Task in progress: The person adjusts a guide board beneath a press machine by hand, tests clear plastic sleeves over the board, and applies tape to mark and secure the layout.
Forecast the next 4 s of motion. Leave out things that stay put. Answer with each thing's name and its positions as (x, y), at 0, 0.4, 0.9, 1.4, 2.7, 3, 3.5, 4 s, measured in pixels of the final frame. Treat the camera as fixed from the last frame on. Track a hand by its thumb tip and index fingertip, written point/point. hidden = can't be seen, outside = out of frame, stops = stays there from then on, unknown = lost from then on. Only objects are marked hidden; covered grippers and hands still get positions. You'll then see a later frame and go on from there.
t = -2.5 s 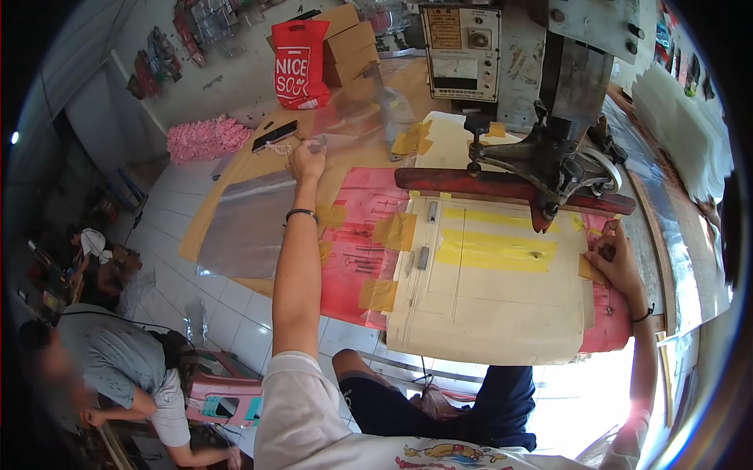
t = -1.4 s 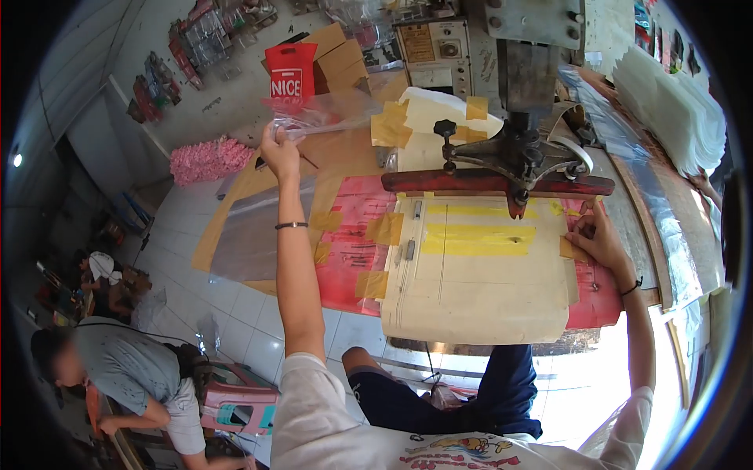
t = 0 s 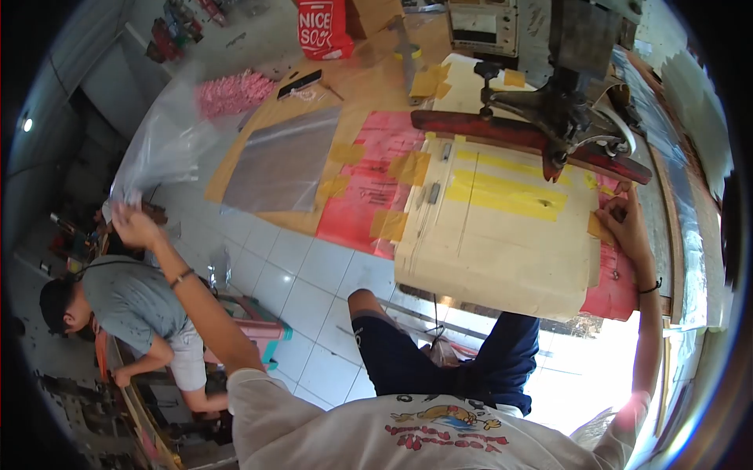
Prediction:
clear plastic sleeve: (165, 141) (293, 312) (326, 327) (330, 337) (337, 15) (525, 207) (518, 275) (510, 238)
left hand: (120, 206)/(116, 201) (287, 352)/(281, 350) (310, 343)/(305, 338) (303, 360)/(293, 360) (276, 33)/(275, 22) (481, 251)/(506, 211) (585, 320)/(574, 291) (501, 238)/(502, 186)
right hand: (602, 211)/(614, 190) (605, 206)/(613, 190) (605, 206)/(613, 189) (603, 209)/(613, 190) (603, 211)/(617, 190) (626, 206)/(642, 188) (590, 248)/(620, 215) (596, 228)/(624, 199)

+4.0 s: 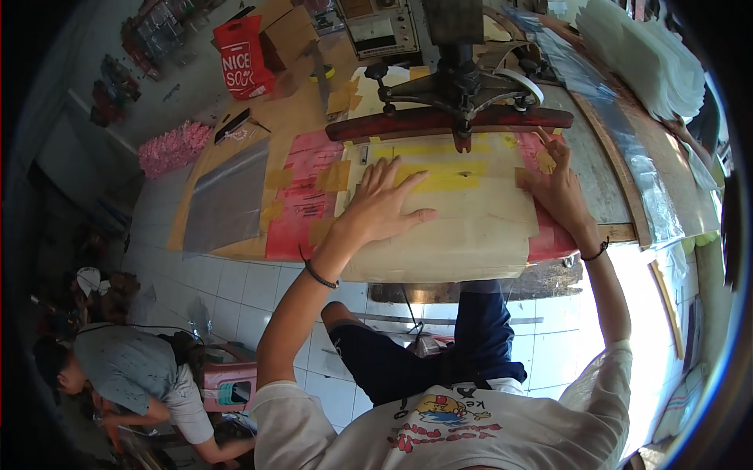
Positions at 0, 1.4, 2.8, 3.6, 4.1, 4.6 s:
left hand: (431, 216)/(422, 170) (419, 189)/(394, 148) (368, 156)/(357, 137) (364, 177)/(351, 157) (361, 176)/(347, 155) (367, 175)/(356, 154)
right hand: (526, 181)/(546, 145) (523, 162)/(539, 134) (518, 173)/(526, 141) (507, 193)/(517, 159) (512, 188)/(525, 153) (517, 182)/(540, 145)

